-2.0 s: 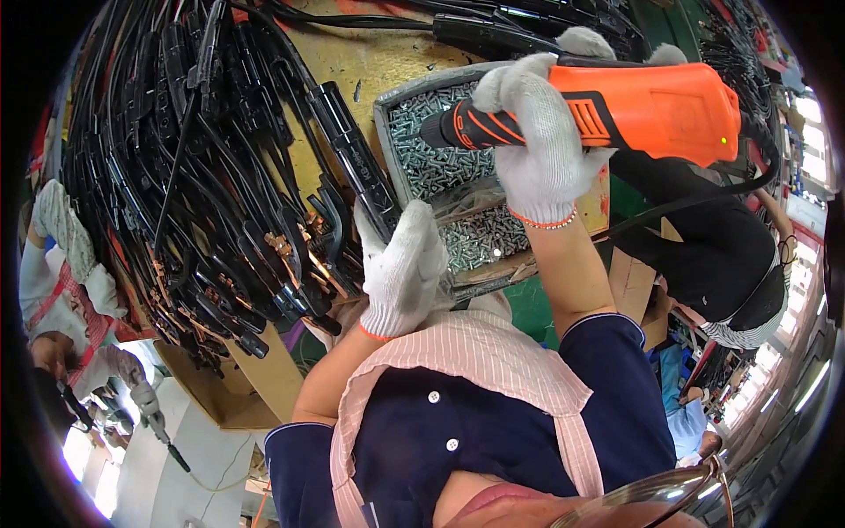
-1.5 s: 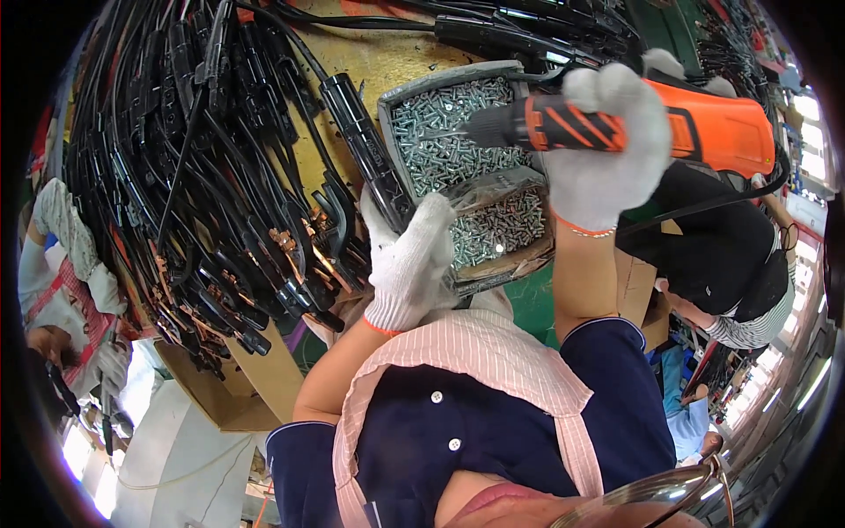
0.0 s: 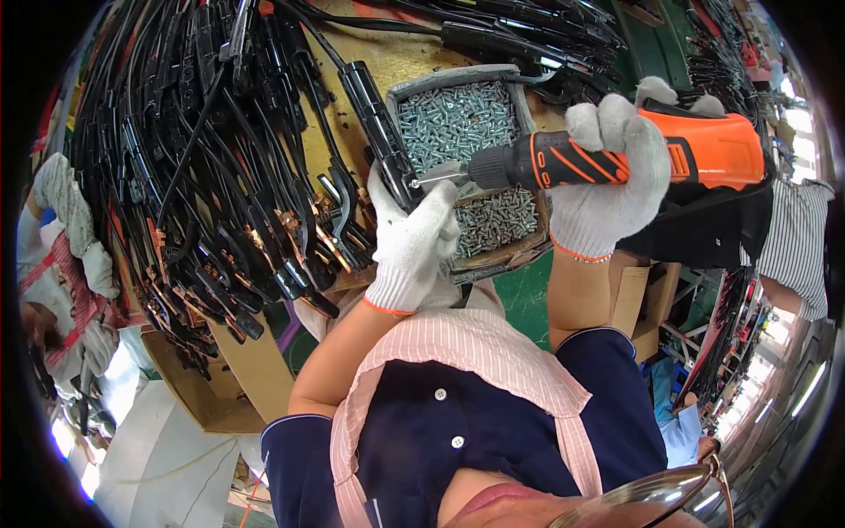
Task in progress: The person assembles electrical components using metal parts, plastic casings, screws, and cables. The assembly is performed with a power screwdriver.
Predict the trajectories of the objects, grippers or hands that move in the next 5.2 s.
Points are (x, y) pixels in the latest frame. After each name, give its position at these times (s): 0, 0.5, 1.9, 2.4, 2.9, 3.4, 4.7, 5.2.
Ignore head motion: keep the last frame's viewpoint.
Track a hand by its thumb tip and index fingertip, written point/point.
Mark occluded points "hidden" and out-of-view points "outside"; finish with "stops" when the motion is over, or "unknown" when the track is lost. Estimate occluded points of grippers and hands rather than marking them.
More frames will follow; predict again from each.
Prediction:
orange and black power screwdriver: (621, 156) (634, 181) (667, 244) (492, 142) (488, 159) hidden (483, 138) (483, 138)
black electrode holder with cable: (379, 129) (386, 129) (499, 5) hidden hidden hidden hidden hidden
black electrode holder with cable: hidden hidden hidden hidden (352, 175) (307, 100) (342, 118) (365, 102)
left hand: (451, 188)/(395, 160) (454, 189)/(391, 162) (577, 36)/(558, 34) (355, 140)/(343, 115) (384, 213)/(371, 196) (324, 213)/(302, 204) (290, 120)/(272, 82) (424, 167)/(388, 117)
right hand: (647, 131)/(671, 91) (598, 137)/(686, 63) (700, 238)/(731, 236) (484, 143)/(516, 83) (446, 113)/(478, 32) (282, 15)/(291, 31) (309, 52)/(308, 58) (343, 73)/(393, 13)

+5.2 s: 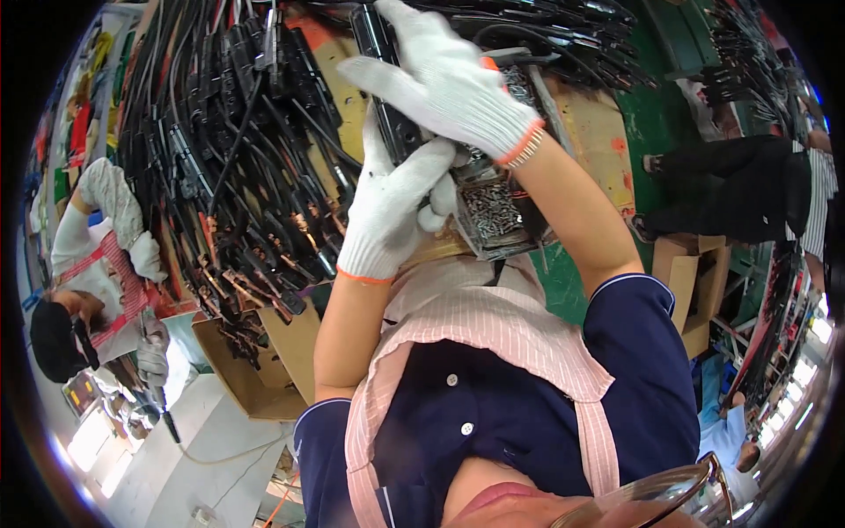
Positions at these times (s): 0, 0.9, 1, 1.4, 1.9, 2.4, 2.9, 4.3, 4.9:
orange and black power screwdriver: (491, 69) (657, 172) (645, 171) (629, 175) (644, 176) (645, 163) (620, 152) (603, 67) (627, 81)
black electrode holder with cable: (389, 92) (410, 126) (409, 123) (411, 124) (402, 122) (425, 128) (424, 124) stops
left hand: (446, 144)/(414, 105) (450, 168)/(445, 171) (454, 170)/(444, 165) (461, 174)/(443, 161) (442, 159)/(441, 158) (403, 146)/(464, 175) (405, 148)/(453, 158) (465, 170)/(441, 155) (473, 169)/(445, 155)
right hand: (366, 68)/(404, 14) (701, 169)/(691, 121) (669, 165)/(682, 121) (599, 159)/(669, 125) (654, 151)/(689, 130) (671, 133)/(686, 127) (644, 120)/(660, 109) (562, 59)/(618, 24) (636, 57)/(676, 46)

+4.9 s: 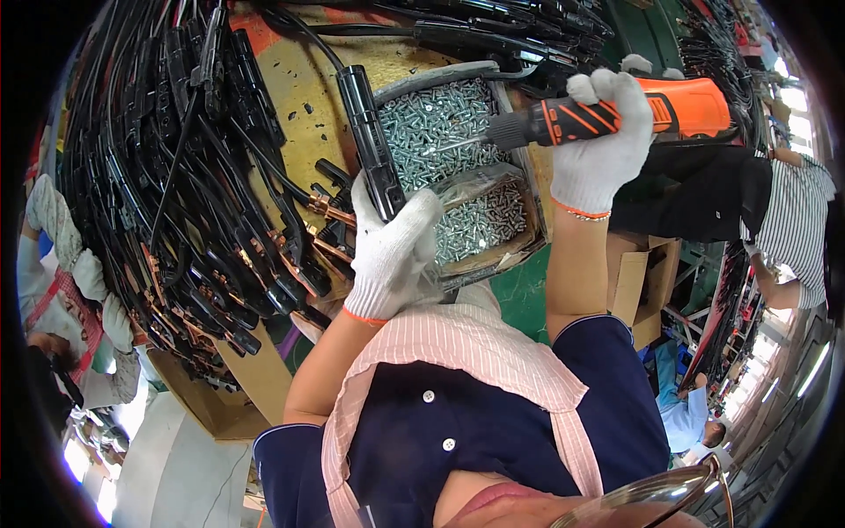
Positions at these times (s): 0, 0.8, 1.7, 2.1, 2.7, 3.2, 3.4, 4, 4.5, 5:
orange and black power screwdriver: (610, 115) (607, 159) (621, 171) (680, 239) (585, 162) (459, 122) stops
black electrode holder with cable: (371, 140) (375, 137) (371, 141) (390, 115) hidden hidden hidden hidden hidden hidden
black electrode holder with cable: (211, 59) (211, 59) (211, 59) (211, 59) (211, 59) (221, 52) (237, 40) (224, 75) (302, 108) (295, 100)
left hand: (427, 196)/(396, 177) (440, 200)/(391, 164) (427, 214)/(372, 169) (461, 169)/(428, 149) (548, 134)/(524, 66) (188, 265)/(179, 255) (199, 250)/(190, 241) (176, 300)/(158, 282) (247, 209)/(250, 165) (249, 168)/(237, 121)
right hand: (620, 84)/(665, 73) (622, 127)/(670, 106) (540, 130)/(678, 54) (700, 225)/(741, 200) (576, 166)/(639, 127) (334, 111)/(347, 27) (226, 57)/(263, 17) (183, 60)/(190, 64) (223, 46)/(236, 52) (229, 28)/(234, 38)

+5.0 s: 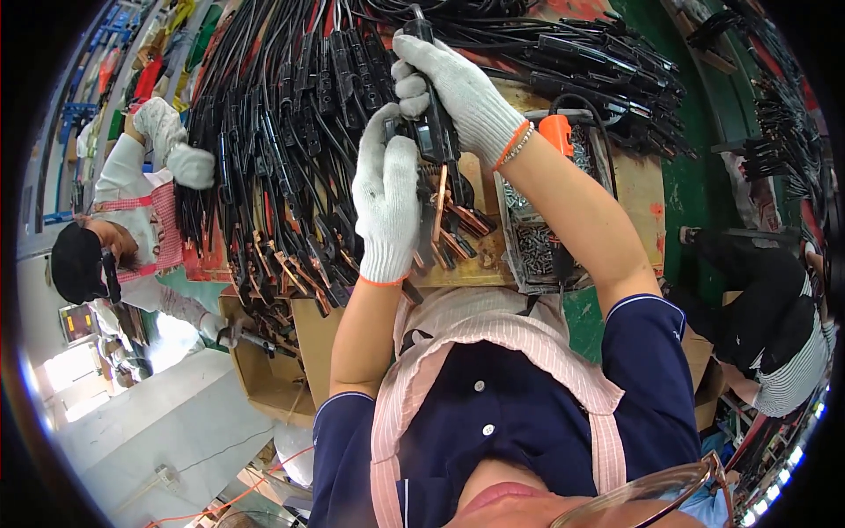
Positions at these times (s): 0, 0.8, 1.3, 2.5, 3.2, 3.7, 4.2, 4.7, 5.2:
orange and black power screwdriver: (558, 156) (558, 156) (558, 156) (684, 250) (683, 253) (675, 237) (647, 232) (669, 280) (666, 257)
black electrode holder with cable: (433, 116) (432, 123) (453, 106) (478, 169) (481, 165) (495, 184) (498, 180) stops
left hand: (403, 143)/(396, 113) (386, 113)/(376, 83) (493, 154)/(485, 137) (514, 223)/(505, 227) (512, 214)/(510, 217) (484, 199)/(522, 227) (474, 199)/(524, 231) (484, 198)/(525, 233) (477, 198)/(520, 226)
right hand: (404, 44)/(403, 53) (407, 47)/(407, 51) (444, 72)/(474, 41) (683, 232)/(734, 213) (686, 229)/(730, 213) (704, 215)/(718, 209) (672, 207)/(689, 201) (656, 259)/(725, 231) (649, 245)/(731, 212)

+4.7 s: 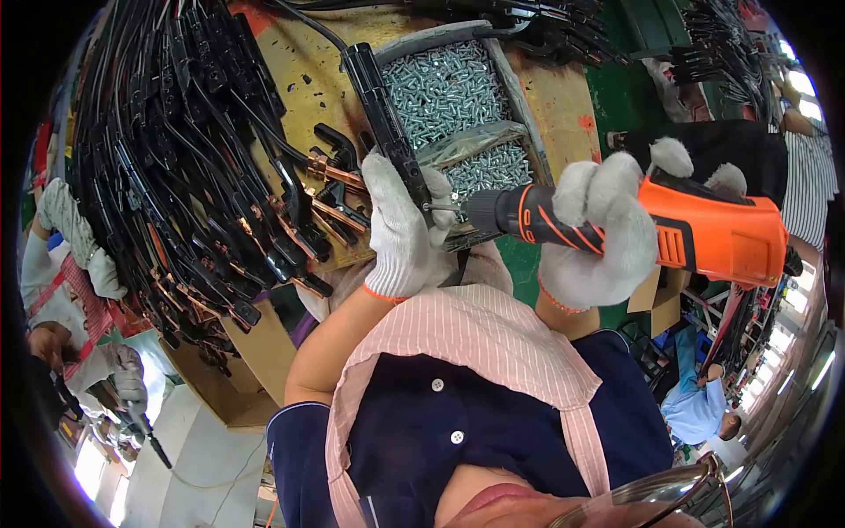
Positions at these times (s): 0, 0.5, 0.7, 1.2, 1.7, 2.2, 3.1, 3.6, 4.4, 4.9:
orange and black power screwdriver: (634, 227) (627, 197) (645, 158) (563, 36) (626, 74) (599, 118) (682, 179) (615, 139) (641, 110) (469, 52)
black electrode holder with cable: (387, 125) (389, 122) (382, 125) (374, 137) (391, 126) (385, 120) (381, 123) (380, 121) (372, 98) (370, 57)
left hand: (369, 155)/(430, 182) (361, 156)/(423, 174) (383, 160)/(414, 167) (429, 197)/(399, 175) (456, 175)/(410, 156) (453, 173)/(408, 149) (451, 175)/(424, 156) (449, 174)/(404, 148) (449, 167)/(372, 134) (422, 137)/(356, 85)
right hand: (617, 208)/(705, 162) (606, 189)/(716, 141) (600, 135)/(709, 72) (502, 30)/outside (654, 43)/(686, 37) (627, 91)/(653, 76) (742, 182)/(757, 150) (642, 118)/(667, 92) (563, 145)/(569, 82) (418, 130)/(462, 30)

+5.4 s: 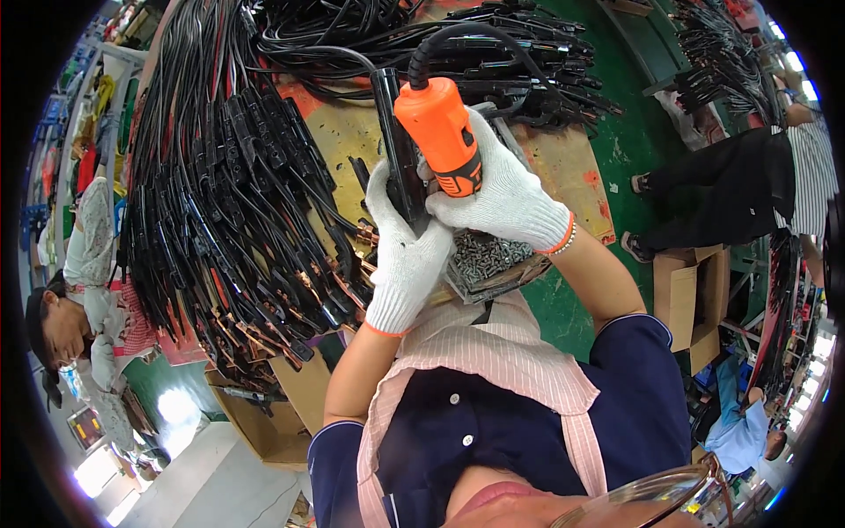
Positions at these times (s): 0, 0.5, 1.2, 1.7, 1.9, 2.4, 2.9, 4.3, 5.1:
orange and black power screwdriver: (442, 139) (634, 226) (719, 225) (589, 129) (584, 132) (629, 192) (614, 213) (597, 190) (562, 122)
black electrode holder with cable: (401, 148) (403, 161) (408, 188) (399, 200) (399, 197) (401, 203) (400, 206) (410, 199) (412, 207)
left hand: (441, 206)/(388, 167) (445, 220)/(393, 181) (438, 237)/(432, 208) (446, 245)/(431, 223) (449, 242)/(436, 219) (449, 250)/(435, 235) (451, 253)/(437, 243) (471, 247)/(438, 225) (469, 250)/(432, 236)
right hand: (436, 204)/(441, 118) (625, 278)/(610, 206) (733, 216)/(731, 152) (601, 101)/(611, 85) (631, 132)/(624, 74) (626, 179)/(639, 134) (595, 205)/(621, 160) (595, 170)/(622, 136) (551, 105)/(560, 78)

